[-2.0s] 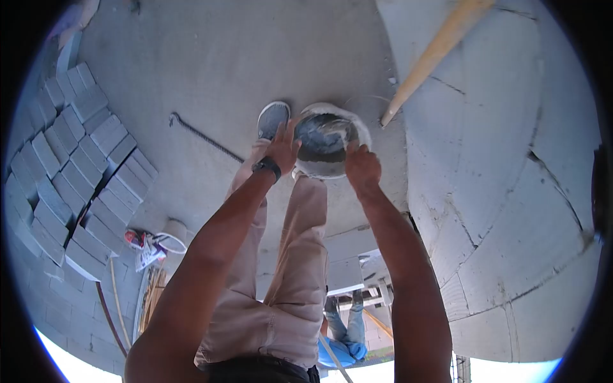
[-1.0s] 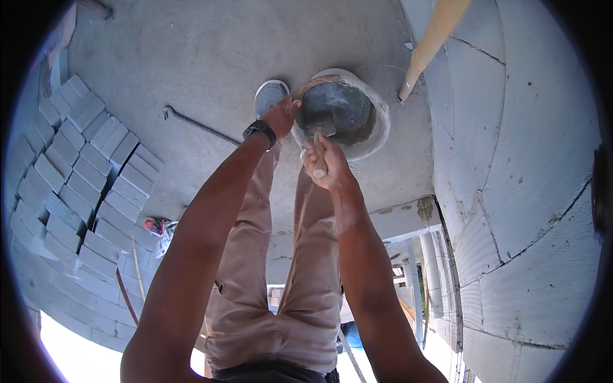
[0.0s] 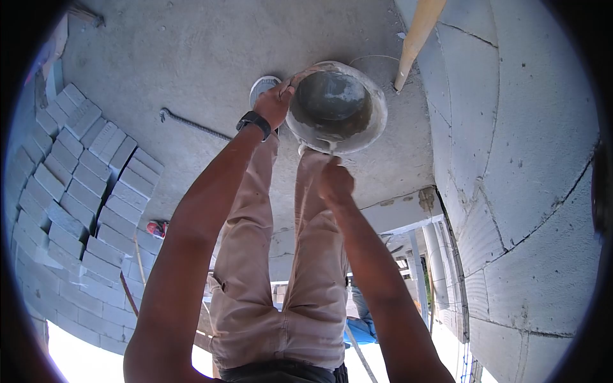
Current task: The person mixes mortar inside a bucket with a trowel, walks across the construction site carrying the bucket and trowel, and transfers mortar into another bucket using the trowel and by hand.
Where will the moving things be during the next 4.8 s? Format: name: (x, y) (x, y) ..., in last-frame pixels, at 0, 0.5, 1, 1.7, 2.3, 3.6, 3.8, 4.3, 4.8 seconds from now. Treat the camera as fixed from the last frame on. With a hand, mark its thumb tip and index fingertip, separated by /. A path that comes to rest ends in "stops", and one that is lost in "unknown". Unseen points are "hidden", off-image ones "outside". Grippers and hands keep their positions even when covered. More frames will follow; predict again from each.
white mortar bucket with wire handle: (335, 107) (338, 99) (336, 103) (334, 107) (335, 106) (236, 345) (251, 351) (277, 352) (276, 348)
trowel with pale wooden handle: (331, 147) (314, 99) (303, 117) (365, 105) (324, 135) (224, 315) (230, 333) (213, 326) (195, 303)
left hand: (294, 89)/(293, 78) (288, 105)/(297, 95) (293, 99)/(294, 95) (292, 95)/(291, 80) (298, 102)/(296, 86) (223, 359)/(234, 344) (235, 364)/(244, 351) (267, 353)/(274, 349) (280, 351)/(283, 349)
right hand: (325, 178)/(338, 166) (305, 119)/(310, 119) (304, 139)/(317, 122) (365, 127)/(378, 131) (324, 158)/(321, 176) (257, 329)/(256, 325) (246, 342)/(247, 341) (222, 331)/(222, 326) (196, 307)/(192, 306)

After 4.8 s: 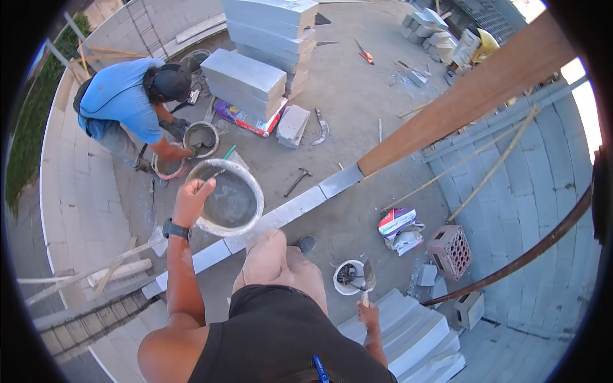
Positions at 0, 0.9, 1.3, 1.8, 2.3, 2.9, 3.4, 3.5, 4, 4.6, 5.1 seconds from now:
white mortar bucket with wire handle: (226, 197) (281, 81) (304, 49) (336, 44) (361, 19) (362, 2) outside outside outside outside outside
trowel with pale wooden handle: (368, 284) (359, 150) (376, 93) (402, 106) (425, 62) (411, 56) (414, 25) (414, 14) (415, 3) (428, 1) (441, 10)
left hand: (213, 181)/(207, 194) (283, 79)/(276, 87) (311, 39)/(304, 45) (333, 26)/(328, 35) (352, 2)/(349, 9) outside outside outside outside outside outside
right hand: (358, 302)/(360, 306) (348, 160)/(351, 169) (367, 101)/(367, 110) (394, 108)/(393, 114) (420, 62)/(421, 70) (406, 53)/(407, 57) (412, 24)/(414, 28) (414, 14)/(416, 17) (414, 2)/(414, 5) (426, 0)/(427, 2) (437, 8)/(438, 9)

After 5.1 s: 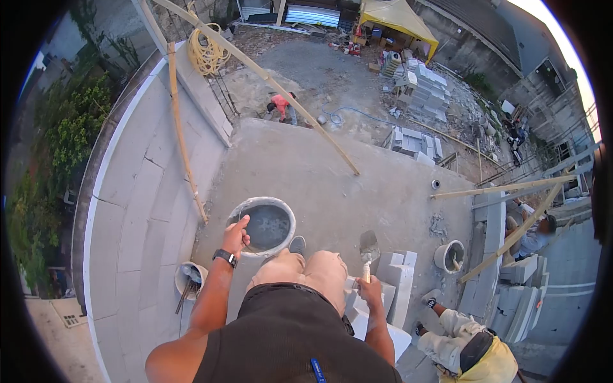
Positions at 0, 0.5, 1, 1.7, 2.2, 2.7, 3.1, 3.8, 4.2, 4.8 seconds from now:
white mortar bucket with wire handle: (263, 226) (271, 144) (115, 86) (71, 101) (99, 113) (100, 146) (96, 134) (77, 124) (81, 119) (98, 111)
trowel with pale wooden handle: (368, 256) (344, 155) (209, 93) (131, 97) (128, 108) (126, 118) (104, 109) (76, 102) (87, 98) (117, 88)
left hand: (243, 217)/(243, 227) (245, 133)/(244, 146) (73, 78)/(95, 77) (47, 70)/(55, 74) (56, 91)/(63, 100) (89, 112)/(90, 120) (75, 131)/(79, 136) (56, 160)/(65, 154) (57, 154)/(66, 148) (71, 106)/(76, 109)
right hand: (357, 279)/(361, 280) (348, 189)/(354, 188) (203, 109)/(208, 112) (120, 88)/(116, 98) (129, 104)/(129, 110) (121, 118)/(123, 122) (105, 119)/(109, 121) (78, 110)/(80, 101) (87, 106)/(90, 102) (122, 98)/(123, 101)

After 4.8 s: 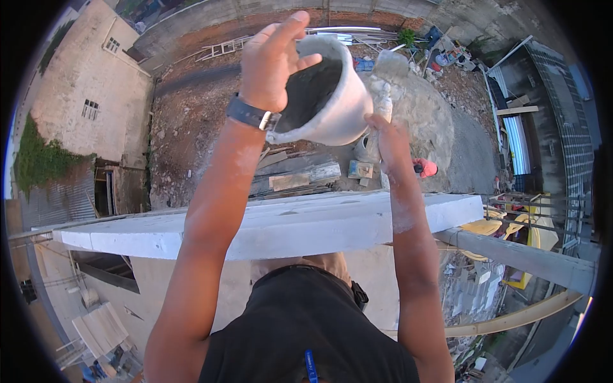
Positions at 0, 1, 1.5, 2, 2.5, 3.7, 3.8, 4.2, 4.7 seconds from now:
white mortar bucket with wire handle: (321, 93) outside outside outside outside (154, 363) (149, 360) (139, 349) (128, 342)
trowel with pale wooden handle: (385, 86) (388, 282) (371, 379) outside outside (138, 343) (128, 335) (108, 302) (84, 287)
right hand: (370, 117)/(365, 119) (336, 304)/(342, 296) (345, 375)/(349, 367) outside (222, 380)/(216, 374) (141, 342)/(140, 337) (132, 337)/(133, 333) (113, 307)/(115, 305) (89, 292)/(89, 290)

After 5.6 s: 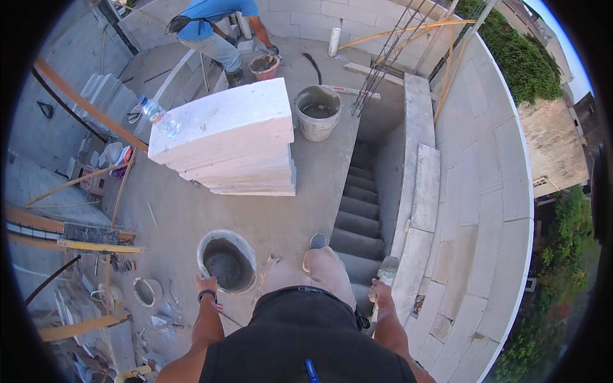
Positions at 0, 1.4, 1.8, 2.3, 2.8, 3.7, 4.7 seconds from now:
white mortar bucket with wire handle: (227, 261) (302, 240) (306, 230) (288, 226) (296, 242) (222, 326) (161, 338)
trowel with pale wooden handle: (386, 276) (329, 142) (334, 139) (328, 113) (336, 116) hidden (185, 233)
large white pail with white handle: (318, 112) (319, 114) (320, 112) (317, 100) (322, 109) (314, 175) (184, 242)
left hand: (211, 277)/(204, 273) (285, 247)/(274, 261) (289, 239)/(280, 253) (292, 238)/(284, 252) (303, 258)/(299, 266) (226, 341)/(228, 347) (165, 351)/(167, 356)
right hand: (373, 281)/(373, 284) (336, 131)/(329, 132) (338, 130)/(332, 131) (329, 106)/(327, 107) (334, 104)/(336, 108) (344, 171)/(343, 164) (182, 230)/(183, 230)

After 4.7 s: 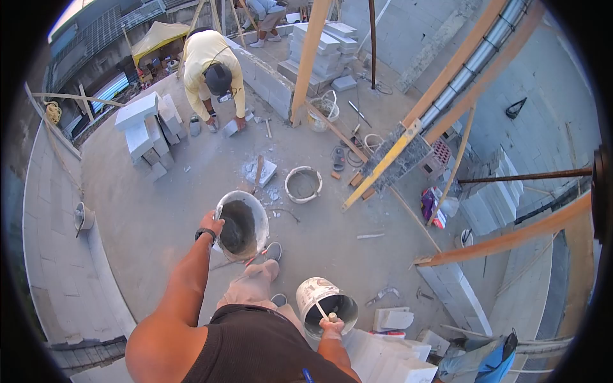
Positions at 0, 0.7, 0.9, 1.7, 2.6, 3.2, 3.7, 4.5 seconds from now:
white mortar bucket with wire handle: (240, 225) (230, 217) (244, 215) (302, 219) (297, 212) stops
trowel with pale wooden handle: (332, 317) (321, 263) (322, 260) (338, 251) (304, 212) (292, 220) (287, 229) (284, 233)
large white pail with white handle: (326, 304) (314, 243) (314, 243) (322, 243) stops
left hand: (223, 222)/(217, 213) (215, 215)/(207, 206) (229, 211)/(220, 199) (289, 215)/(283, 207) (289, 208)/(293, 197) (285, 208)/(290, 199) (290, 210)/(296, 198) (290, 211)/(295, 199)
right hand: (337, 317)/(336, 316) (311, 258)/(311, 260) (313, 260)/(314, 262) (336, 265)/(341, 267) (308, 221)/(309, 219) (298, 232)/(299, 230) (293, 240)/(293, 235) (289, 241)/(288, 239)

